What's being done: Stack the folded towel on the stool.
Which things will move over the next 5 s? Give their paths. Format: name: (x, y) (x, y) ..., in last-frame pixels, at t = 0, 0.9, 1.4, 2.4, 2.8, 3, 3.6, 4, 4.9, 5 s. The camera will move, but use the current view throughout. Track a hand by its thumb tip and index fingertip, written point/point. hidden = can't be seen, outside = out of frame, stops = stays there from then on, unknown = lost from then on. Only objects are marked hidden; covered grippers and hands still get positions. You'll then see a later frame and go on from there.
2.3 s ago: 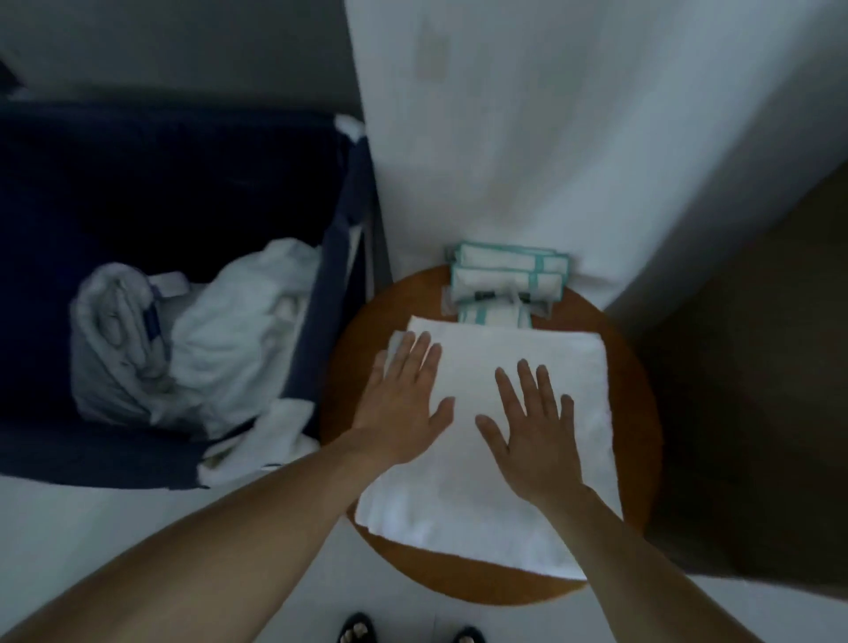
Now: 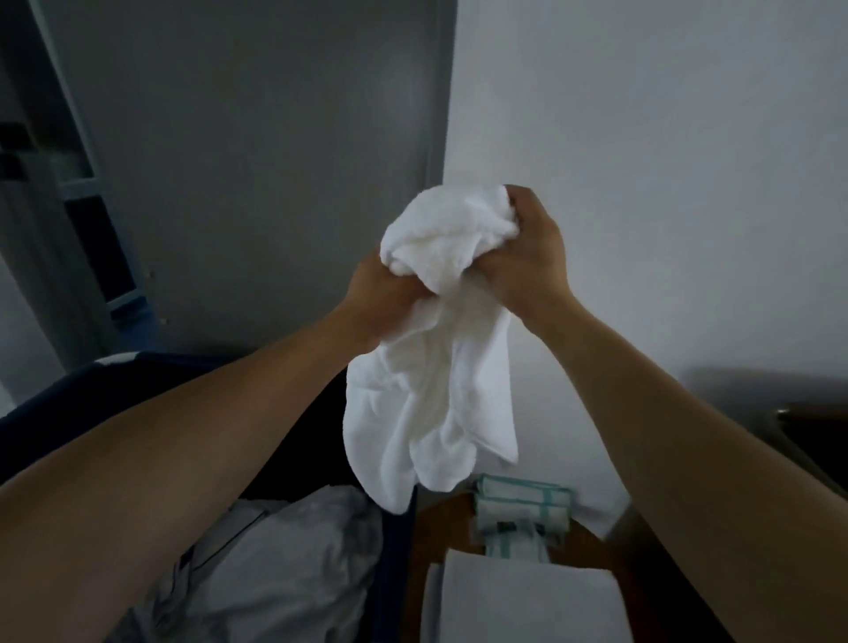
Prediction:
white towel: (432, 347) (599, 503) (612, 584) (682, 632) (669, 582) (696, 619) (668, 594) (673, 585) (705, 527) (738, 505)
left hand: (422, 295)/(417, 276) (574, 383)/(554, 395) (574, 551)/(556, 529) (645, 385)/(635, 413) (633, 400)/(624, 414) (667, 458)/(669, 454) (657, 430)/(658, 443) (662, 405)/(658, 423) (640, 386)/(642, 365) (629, 376)/(627, 363)
right hand: (461, 240)/(484, 196) (644, 448)/(652, 449) (637, 515)/(648, 523) (737, 461)/(696, 416) (744, 425)/(754, 415) (722, 423)/(734, 415) (721, 444)/(734, 442) (691, 439)/(697, 441) (752, 291)/(764, 298) (816, 224)/(828, 236)

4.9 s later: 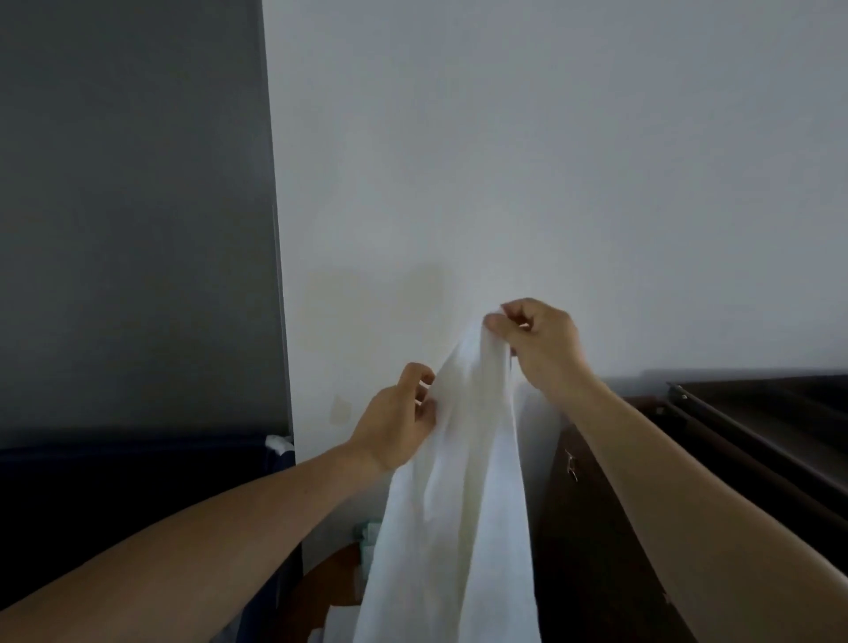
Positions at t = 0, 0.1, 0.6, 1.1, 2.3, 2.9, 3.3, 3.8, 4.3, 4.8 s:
white towel: (457, 504) (474, 481) (474, 457) (463, 464) (498, 440) (506, 435) (517, 439) (474, 484) (459, 491) (470, 488)
left hand: (431, 401)/(432, 384) (424, 394)/(425, 383) (421, 361)/(428, 325) (474, 383)/(443, 398) (444, 467)/(443, 453) (479, 457)/(468, 447) (423, 465)/(414, 483) (352, 421)/(353, 407) (426, 357)/(424, 362) (449, 369)/(450, 372)
right hand: (486, 316)/(491, 321) (509, 267)/(513, 275) (506, 245)/(508, 249) (474, 253)/(478, 257) (552, 187)/(556, 196) (545, 186)/(549, 193) (581, 178)/(586, 184) (628, 251)/(629, 257) (509, 360)/(510, 355) (481, 359)/(490, 365)

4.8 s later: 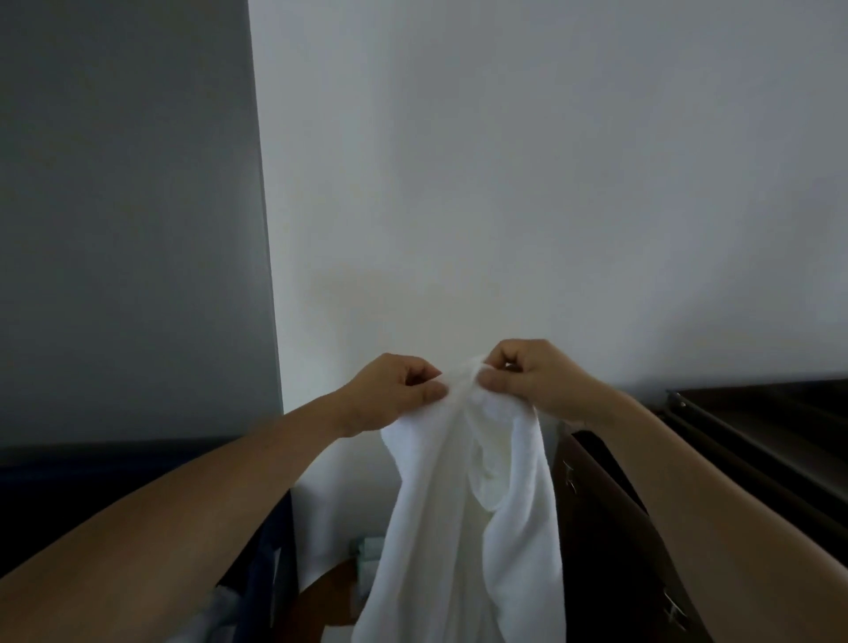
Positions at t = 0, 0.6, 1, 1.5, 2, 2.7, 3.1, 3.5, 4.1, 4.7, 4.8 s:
white towel: (466, 510) (495, 464) (473, 492) (469, 534) (460, 532) (451, 447) (456, 454) (442, 448) (422, 449) stops
left hand: (444, 385)/(444, 388) (356, 377)/(354, 388) (376, 356)/(374, 363) (460, 379)/(461, 406) (455, 366)/(464, 382) (456, 216)/(466, 211) (459, 258)/(478, 253) (420, 241)/(437, 234) (343, 292)/(349, 294) (305, 295)/(308, 296) (303, 293)/(306, 295)
right hand: (476, 375)/(485, 382) (557, 323)/(561, 331) (578, 343)/(579, 356) (474, 366)/(472, 382) (473, 396)/(448, 371) (460, 391)/(457, 351) (532, 342)/(536, 310) (499, 414)/(480, 405) (553, 413)/(564, 415) (549, 346)/(560, 342) (545, 338)/(553, 321)

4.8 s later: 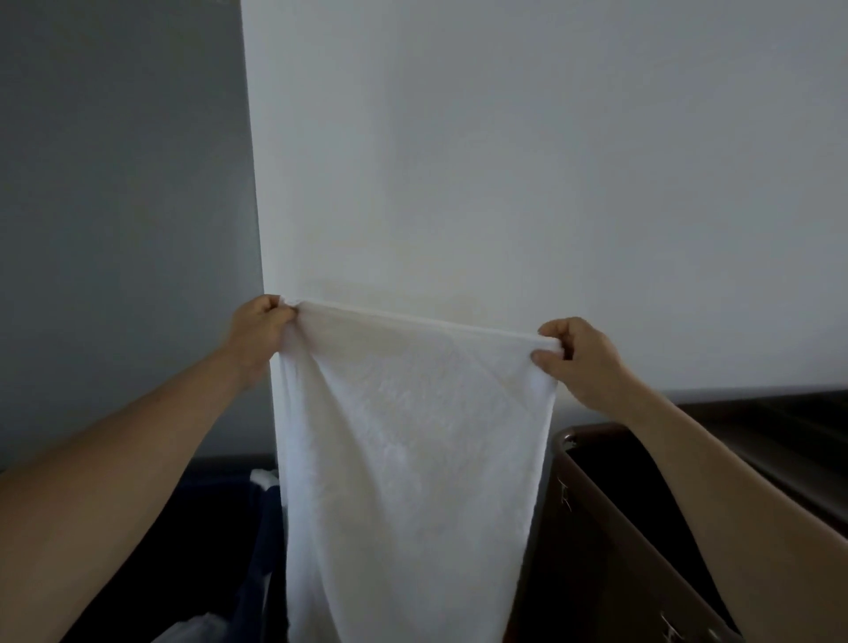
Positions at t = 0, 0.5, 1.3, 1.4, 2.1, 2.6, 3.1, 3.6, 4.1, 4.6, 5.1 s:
white towel: (413, 464) (417, 459) (415, 482) (412, 483) (423, 419) outside outside outside outside outside outside
left hand: (292, 312)/(295, 315) (285, 287)/(285, 285) (282, 287)/(281, 287) (285, 293)/(285, 292) (277, 290)/(276, 288) (223, 502)/(231, 491) outside outside outside outside outside/(314, 633)
right hand: (533, 355)/(540, 339) (547, 276)/(548, 274) (558, 282)/(568, 279) (551, 290)/(560, 285) (539, 288)/(536, 292) (569, 453)/(565, 463) outside outside (523, 632)/outside (494, 632)/(495, 642) (484, 635)/(506, 614)

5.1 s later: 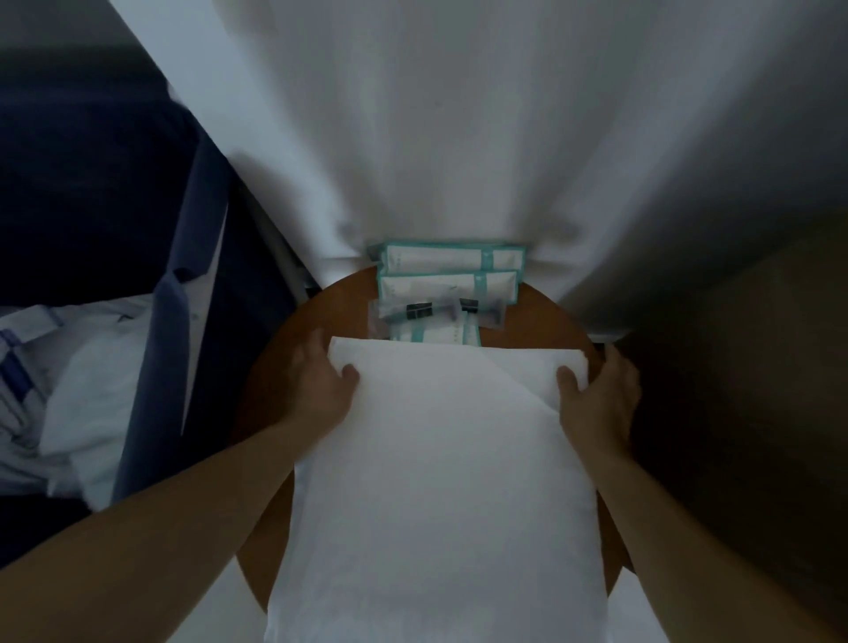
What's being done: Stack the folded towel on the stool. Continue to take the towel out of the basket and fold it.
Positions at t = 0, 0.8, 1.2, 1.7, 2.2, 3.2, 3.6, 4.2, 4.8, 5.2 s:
white towel: (448, 491) (481, 412) (481, 412) (481, 412) (481, 412) (481, 412) (481, 412) (481, 412) hidden hidden
white towel: (95, 404) (95, 404) (95, 404) (95, 404) (64, 397) hidden hidden outside hidden hidden
left hand: (353, 363)/(320, 332) (164, 311)/(137, 231) outside (31, 401)/(20, 370) outside unknown
right hand: (560, 370)/(602, 349) (281, 321)/(301, 241) (22, 371)/(34, 293) (116, 423)/(137, 333) (55, 376)/(71, 370) unknown

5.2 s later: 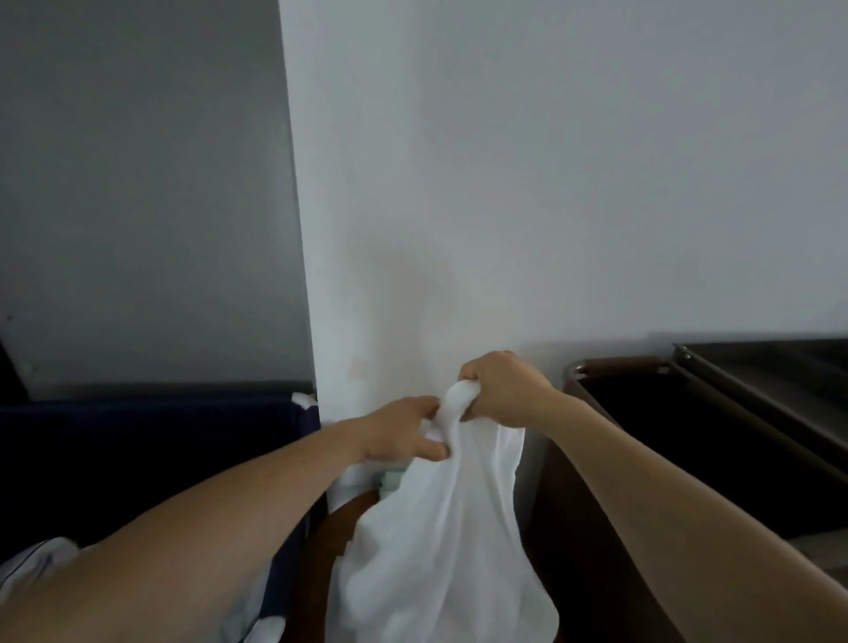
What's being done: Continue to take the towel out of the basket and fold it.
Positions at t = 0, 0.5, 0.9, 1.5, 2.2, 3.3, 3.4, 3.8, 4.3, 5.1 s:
white towel: (448, 530) (435, 493) (441, 480) (439, 474) (448, 481) (446, 483) (448, 483) (451, 445) (472, 380) (488, 405)
left hand: (452, 454)/(450, 413) (454, 389)/(444, 382) (445, 345)/(452, 352) (438, 328)/(412, 365) (464, 329)/(440, 364) (455, 365)/(458, 378) (456, 367)/(458, 380) (456, 336)/(440, 352) (434, 323)/(421, 337) (490, 406)/(478, 409)
right hand: (456, 416)/(461, 400) (455, 372)/(467, 363) (486, 367)/(496, 365) (481, 349)/(487, 349) (468, 365)/(495, 385) (465, 364)/(462, 357) (464, 360)/(463, 357) (485, 290)/(481, 290) (553, 170)/(544, 178) (555, 182)/(557, 202)

